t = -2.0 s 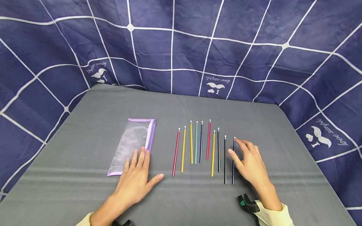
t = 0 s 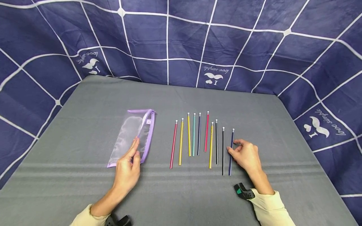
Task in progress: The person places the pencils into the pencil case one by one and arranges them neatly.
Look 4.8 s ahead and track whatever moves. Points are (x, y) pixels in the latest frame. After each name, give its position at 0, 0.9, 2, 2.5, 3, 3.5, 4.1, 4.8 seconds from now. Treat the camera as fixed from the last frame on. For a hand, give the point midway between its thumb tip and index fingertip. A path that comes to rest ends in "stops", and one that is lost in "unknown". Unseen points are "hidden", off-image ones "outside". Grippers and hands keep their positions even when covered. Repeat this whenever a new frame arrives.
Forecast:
dark blue pencil: (231, 152) (233, 150) (233, 146) (221, 141) (212, 140) (202, 138) (189, 138) (172, 138)
right hand: (231, 146) (234, 145) (232, 144) (220, 139) (211, 138) (201, 136) (188, 136) (170, 136)

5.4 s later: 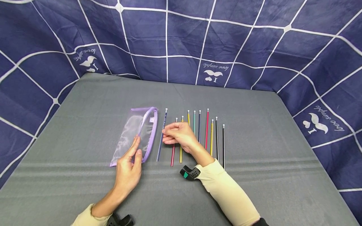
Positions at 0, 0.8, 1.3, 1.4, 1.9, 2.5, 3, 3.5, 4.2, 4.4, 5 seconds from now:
dark blue pencil: (162, 135) (151, 135) (146, 135) (145, 135) hidden hidden hidden hidden hidden hidden hidden
right hand: (159, 133) (147, 133) (143, 132) (143, 131) (140, 131) (143, 131) (151, 132) (163, 131) (189, 131) (194, 131) (208, 131)

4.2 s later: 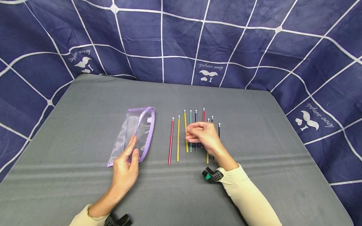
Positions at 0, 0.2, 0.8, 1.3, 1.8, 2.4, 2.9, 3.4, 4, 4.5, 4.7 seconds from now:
black pencil: (219, 133) (219, 133) (219, 133) (219, 133) (219, 133) (219, 133) (220, 148) (221, 148) (222, 148) (223, 145) (222, 143)
right hand: (185, 130) (190, 130) (204, 129) (214, 130) (219, 131) (219, 136) (219, 139) (219, 139) (220, 139) (222, 137) (221, 135)

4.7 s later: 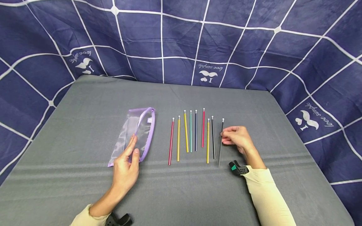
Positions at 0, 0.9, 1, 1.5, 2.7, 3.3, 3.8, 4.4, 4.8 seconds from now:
black pencil: (221, 142) (209, 134) (207, 133) (198, 130) (171, 128) (160, 126) (153, 124) (145, 126) (139, 128)
right hand: (221, 135) (211, 127) (208, 126) (200, 125) (174, 123) (163, 122) (156, 121) (148, 124) (141, 126)

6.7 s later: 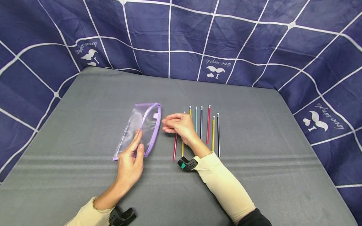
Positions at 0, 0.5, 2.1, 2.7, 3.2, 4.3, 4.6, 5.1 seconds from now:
right hand: (160, 121) (173, 121) (200, 122) (210, 120) (217, 124) (218, 129) (218, 128) (221, 127)

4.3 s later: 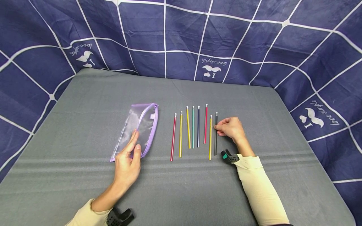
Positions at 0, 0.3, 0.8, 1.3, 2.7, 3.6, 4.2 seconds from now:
black pencil: (216, 134) (217, 134) (218, 132) (219, 130) (203, 130) (186, 128) (173, 125)
right hand: (215, 128) (215, 127) (218, 126) (219, 124) (203, 120) (189, 119) (175, 118)

